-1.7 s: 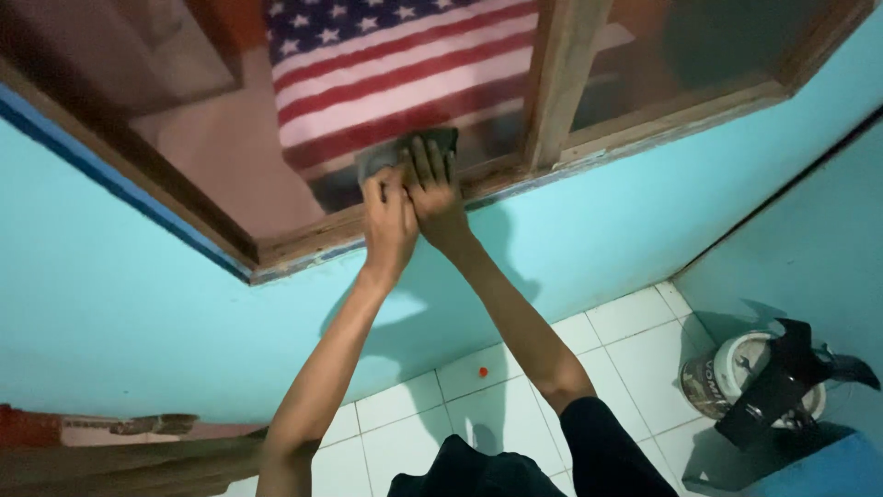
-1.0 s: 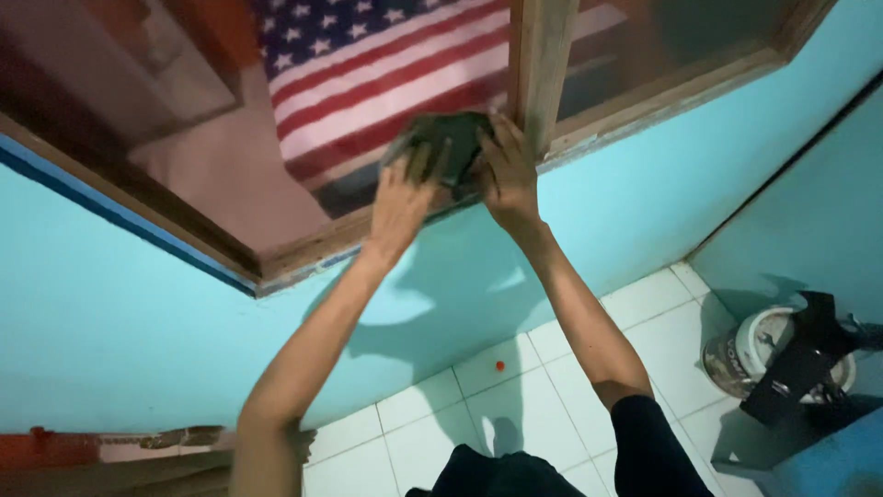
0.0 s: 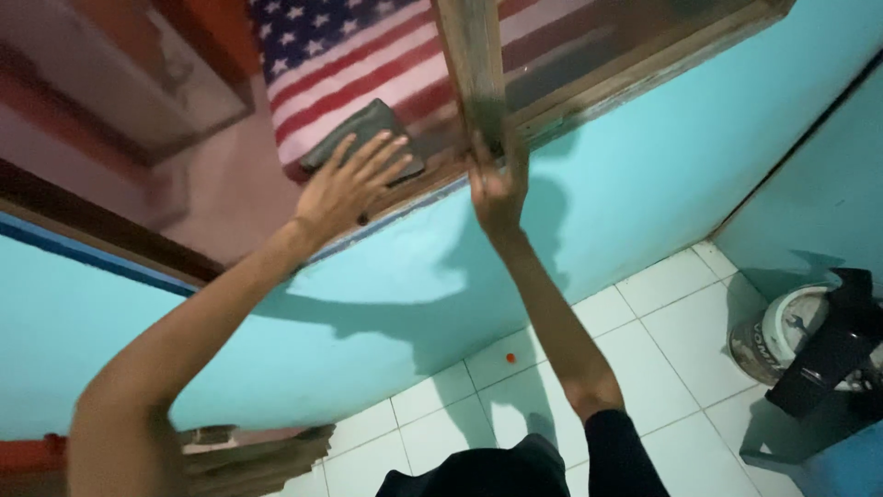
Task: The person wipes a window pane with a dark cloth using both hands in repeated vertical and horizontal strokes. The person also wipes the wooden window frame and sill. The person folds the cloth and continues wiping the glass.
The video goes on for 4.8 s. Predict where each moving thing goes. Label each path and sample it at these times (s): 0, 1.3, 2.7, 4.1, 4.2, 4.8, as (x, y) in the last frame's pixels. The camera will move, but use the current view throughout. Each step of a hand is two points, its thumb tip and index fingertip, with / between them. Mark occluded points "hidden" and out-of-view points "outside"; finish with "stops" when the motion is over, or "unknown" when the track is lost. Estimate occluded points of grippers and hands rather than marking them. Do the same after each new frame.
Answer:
dark gray cleaning cloth: (364, 146) (424, 124) (477, 260) (440, 215) (447, 219) (393, 188)
left hand: (385, 190)/(412, 159) (452, 159)/(464, 137) (464, 273)/(460, 250) (428, 213)/(409, 194) (432, 210)/(414, 192) (379, 196)/(360, 181)
right hand: (475, 150)/(475, 130) (477, 138)/(486, 109) (460, 233)/(458, 235) (428, 242)/(435, 221) (434, 242)/(442, 219) (411, 187)/(406, 172)

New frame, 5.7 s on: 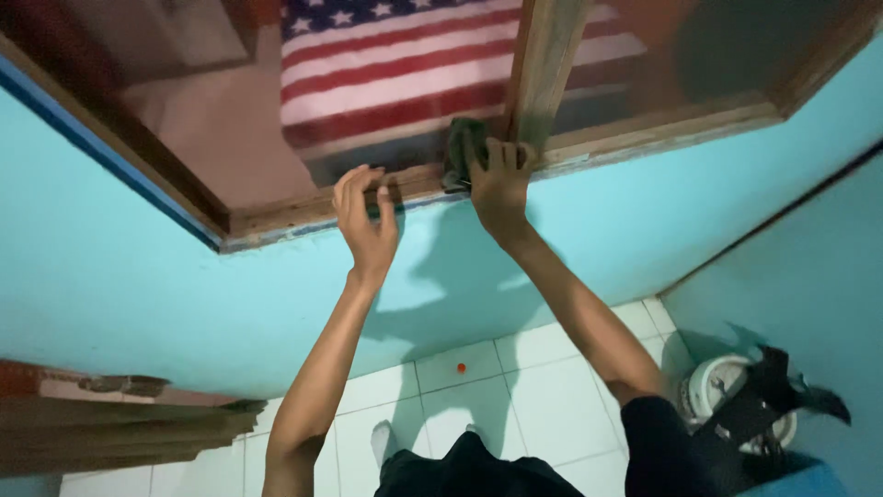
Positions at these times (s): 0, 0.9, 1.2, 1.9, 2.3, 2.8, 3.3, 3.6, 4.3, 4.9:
dark gray cleaning cloth: (466, 152) (459, 140) (477, 139) (471, 173) (458, 168) (455, 180) (445, 156) (475, 140) (453, 168) (462, 197)
left hand: (380, 186)/(383, 176) (323, 221)/(334, 224) (313, 222)/(322, 227) (326, 223)/(332, 230) (308, 221)/(318, 225) (306, 224)/(316, 230) (318, 206)/(330, 210) (319, 216)/(335, 219) (308, 215)/(321, 215) (243, 217)/(264, 216)
right hand: (473, 156)/(472, 159) (436, 140)/(479, 132) (464, 176)/(477, 133) (470, 184)/(473, 174) (452, 182)/(453, 178) (452, 186)/(455, 180) (430, 178)/(436, 149) (459, 172)/(471, 130) (446, 188)/(437, 165) (471, 212)/(455, 202)

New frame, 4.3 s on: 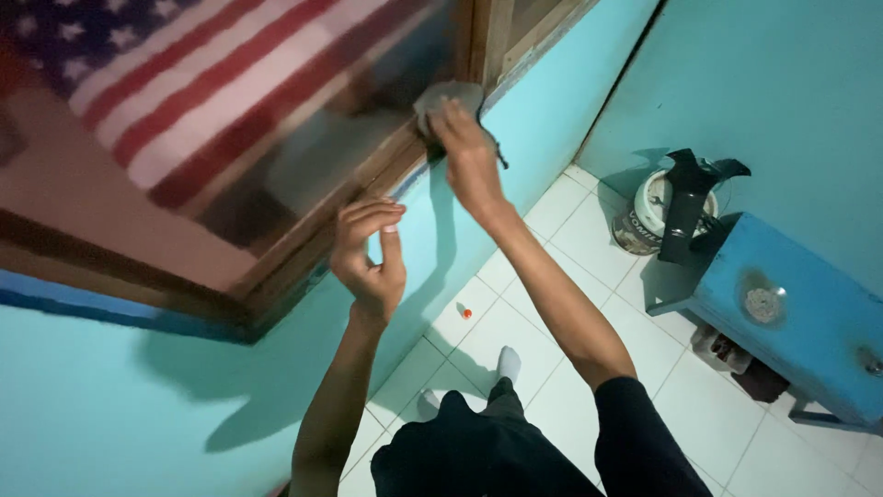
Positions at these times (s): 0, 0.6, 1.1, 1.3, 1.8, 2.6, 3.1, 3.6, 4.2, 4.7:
dark gray cleaning cloth: (447, 110) (469, 136) (485, 153) (526, 195) (576, 226) (507, 272) (493, 297) (498, 288) (493, 290) (508, 272)
left hand: (388, 222)/(401, 215) (313, 268)/(327, 256) (437, 221)/(441, 207) (505, 195)/(506, 177) (576, 197)/(577, 183) (483, 269)/(483, 251) (462, 327)/(450, 309) (430, 317)/(428, 318) (451, 294)/(441, 291) (506, 271)/(498, 251)
right hand: (447, 136)/(430, 115) (487, 146)/(463, 145) (504, 158)/(475, 149) (540, 186)/(520, 157) (585, 207)/(574, 175) (504, 284)/(502, 269) (521, 255)/(512, 249) (531, 218)/(523, 221) (506, 253)/(495, 241) (507, 235)/(491, 227)

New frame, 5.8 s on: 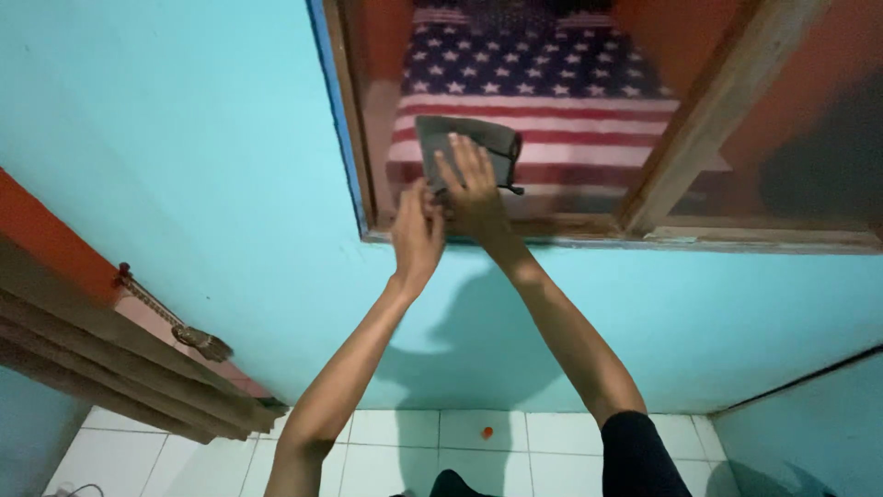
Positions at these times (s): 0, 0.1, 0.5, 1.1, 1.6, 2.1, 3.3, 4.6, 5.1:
dark gray cleaning cloth: (468, 153) (477, 148) (478, 88) outside (467, 127) (452, 153) outside outside outside
left hand: (436, 206)/(423, 177) (444, 193)/(444, 164) (445, 123)/(462, 83) (427, 46)/outside (446, 153)/(443, 107) (422, 196)/(426, 142) outside outside outside
right hand: (450, 174)/(433, 150) (453, 164)/(446, 136) (452, 108)/(455, 70) (432, 24)/outside (449, 146)/(442, 113) (429, 169)/(425, 135) outside unknown

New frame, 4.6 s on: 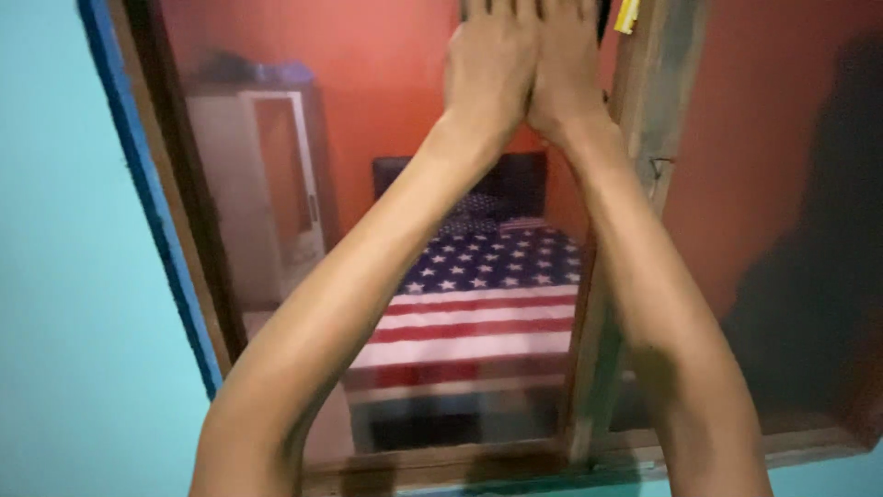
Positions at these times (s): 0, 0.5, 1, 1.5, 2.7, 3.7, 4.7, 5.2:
dark gray cleaning cloth: (545, 11) (498, 13) (213, 10) (228, 140) (287, 58) (393, 160) (462, 215) (507, 47)
left hand: (519, 23)/(520, 0) (446, 18)/outside (170, 16)/outside (210, 177)/(185, 122) (270, 120)/(246, 44) (368, 217)/(362, 150) (437, 274)/(436, 214) (470, 83)/(463, 9)

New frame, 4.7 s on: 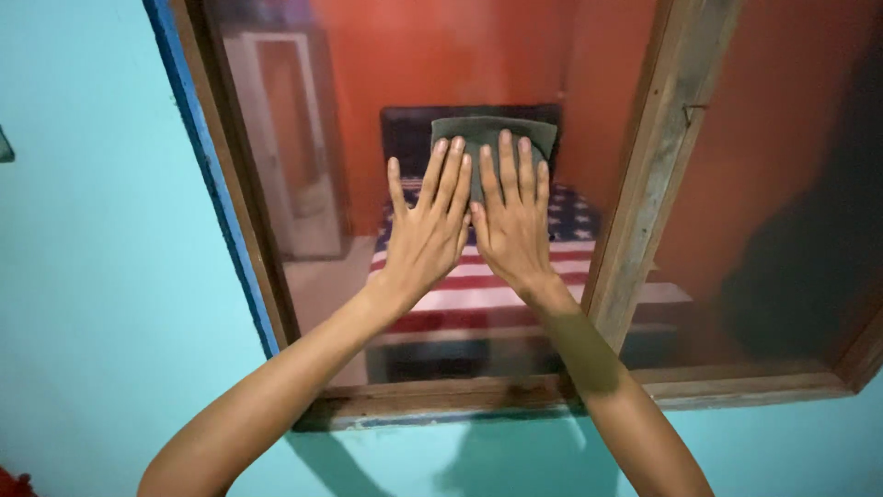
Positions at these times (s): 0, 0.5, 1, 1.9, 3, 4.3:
dark gray cleaning cloth: (493, 157) outside (556, 70) (585, 29) outside (600, 13)
left hand: (467, 213)/(469, 155) (507, 23)/outside (530, 127)/(533, 56) (558, 53)/outside outside (572, 38)/outside
right hand: (472, 198)/(482, 145) (504, 16)/outside (525, 113)/(550, 47) unknown

